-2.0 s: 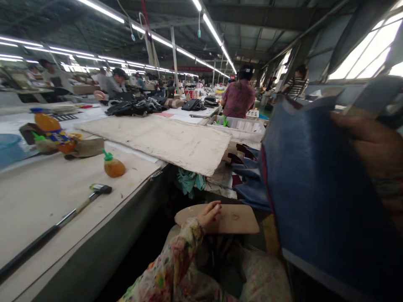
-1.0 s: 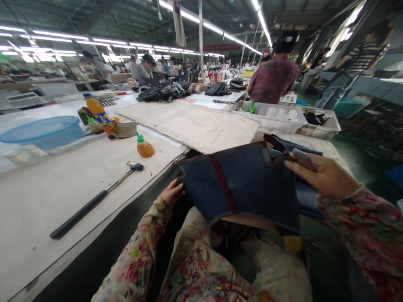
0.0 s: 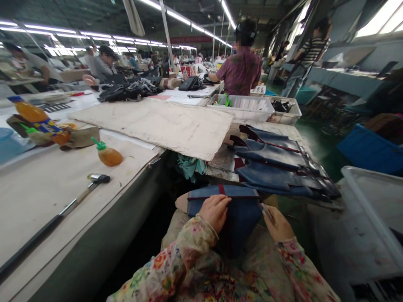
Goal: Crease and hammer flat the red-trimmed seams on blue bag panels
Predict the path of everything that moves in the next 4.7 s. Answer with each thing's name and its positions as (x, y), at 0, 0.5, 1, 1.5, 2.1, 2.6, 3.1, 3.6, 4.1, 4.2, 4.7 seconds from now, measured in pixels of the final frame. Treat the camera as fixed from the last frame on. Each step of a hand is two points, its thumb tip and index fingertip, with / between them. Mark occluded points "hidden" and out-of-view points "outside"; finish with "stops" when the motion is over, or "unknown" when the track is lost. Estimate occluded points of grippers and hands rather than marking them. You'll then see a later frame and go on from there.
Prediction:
blue bag panel with red trim: (230, 210) (219, 204) (220, 204) (221, 202) (220, 193) (223, 206) (223, 208) (222, 207) (222, 202) stops
small pale creasing tool: (267, 212) (266, 219) (267, 220) (264, 201) (242, 199) (230, 202) (230, 204) (229, 202) (227, 203) (226, 204) (227, 199)
left hand: (226, 208)/(232, 199) (241, 211)/(247, 200) (252, 210)/(254, 200) (260, 211)/(258, 201) (235, 207)/(238, 200) (219, 211)/(221, 200) (217, 218)/(220, 205) (216, 212)/(218, 203) (221, 210)/(223, 204) stops
right hand: (264, 213)/(260, 205) (265, 222)/(260, 210) (269, 224)/(262, 212) (268, 208)/(265, 197) (245, 208)/(240, 198) (234, 209)/(229, 200) (234, 207)/(228, 203) (233, 204)/(225, 202) (232, 207)/(224, 203) (231, 207)/(223, 202) (235, 205)/(227, 198)

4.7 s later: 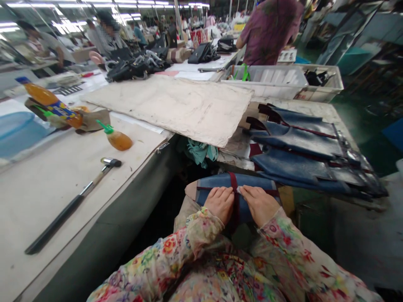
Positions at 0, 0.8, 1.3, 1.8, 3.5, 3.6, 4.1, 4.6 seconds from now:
blue bag panel with red trim: (236, 191) (232, 193) (234, 194) (235, 200) (240, 202) (239, 199) (238, 200) (238, 194)
black-handled hammer: (81, 197) (81, 197) (81, 197) (81, 197) (218, 211) (211, 203) (226, 210) (254, 204)
small pale creasing tool: (241, 190) (225, 191) (200, 188) (229, 194) (258, 206) (257, 205) (267, 207) (267, 208)
left hand: (233, 202)/(236, 195) (219, 202)/(223, 191) (195, 200)/(197, 190) (191, 200)/(193, 192) (204, 223)/(205, 222) (201, 221)/(204, 220) (217, 215)/(215, 218) (245, 214)/(237, 214)
right hand: (249, 198)/(240, 189) (228, 195)/(224, 190) (203, 193)/(198, 189) (233, 200)/(226, 194) (263, 216)/(256, 205) (263, 217)/(257, 205) (272, 217)/(268, 201) (276, 221)/(270, 203)

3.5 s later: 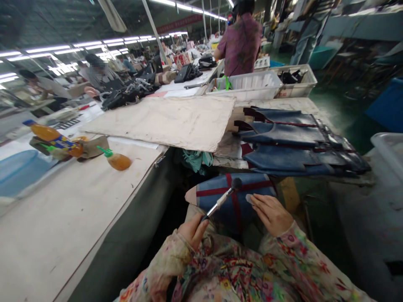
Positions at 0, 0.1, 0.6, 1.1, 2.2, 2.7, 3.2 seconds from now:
black-handled hammer: (213, 209) (207, 202) (221, 207) (244, 196) (106, 201) (95, 208) (88, 214)
small pale creasing tool: (251, 199) (250, 197) (259, 198) (260, 199) (226, 196) (226, 201) (267, 183)
left hand: (203, 222)/(205, 222) (200, 220)/(203, 220) (214, 213)/(214, 216) (238, 206)/(233, 209) (104, 207)/(100, 208) (85, 234)/(85, 225) (198, 199)/(197, 190)
right hand: (256, 206)/(249, 198) (257, 207)/(250, 198) (266, 207)/(259, 192) (269, 209)/(261, 193) (231, 196)/(228, 190) (227, 204)/(227, 191) (268, 190)/(262, 184)

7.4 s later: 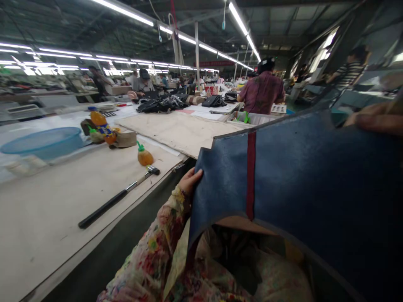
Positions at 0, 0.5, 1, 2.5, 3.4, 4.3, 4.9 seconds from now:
blue bag panel with red trim: (277, 180) (228, 180) (242, 225) (238, 217) (238, 214) (242, 221) (242, 220)
small pale creasing tool: hidden hidden (279, 201) (284, 237) (276, 216) (249, 216) (246, 214)
left hand: (203, 170)/(206, 166) (178, 193)/(177, 185) (194, 206)/(194, 201) (270, 225)/(270, 214) (270, 226)/(268, 213) (237, 227)/(241, 216) (240, 218)/(240, 212)

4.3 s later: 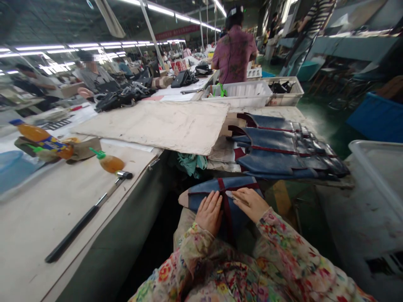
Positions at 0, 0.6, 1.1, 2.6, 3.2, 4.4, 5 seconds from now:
small pale creasing tool: (231, 195) (229, 193) (225, 190) (208, 194) (194, 196) (234, 189) (245, 193)
left hand: (220, 209)/(223, 197) (222, 199)/(222, 193) (225, 200)/(225, 194) (205, 204)/(206, 194) (191, 207)/(188, 197) (209, 205)/(211, 195) (98, 213)/(91, 208)
right hand: (235, 201)/(231, 193) (232, 196)/(226, 192) (230, 196)/(225, 190) (214, 198)/(209, 195) (199, 199)/(193, 198) (239, 195)/(233, 190) (250, 203)/(245, 193)

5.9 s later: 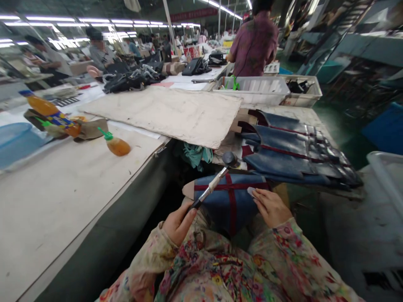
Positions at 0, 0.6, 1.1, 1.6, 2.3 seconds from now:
black-handled hammer: (200, 200) (206, 210) (198, 202) (155, 192) (106, 181)
left hand: (194, 212)/(197, 211) (196, 219)/(197, 222) (194, 212)/(197, 211) unknown
right hand: (256, 200)/(252, 192) (257, 201)/(252, 193) (258, 204)/(253, 195) (258, 204)/(255, 192) (251, 193)/(250, 189)

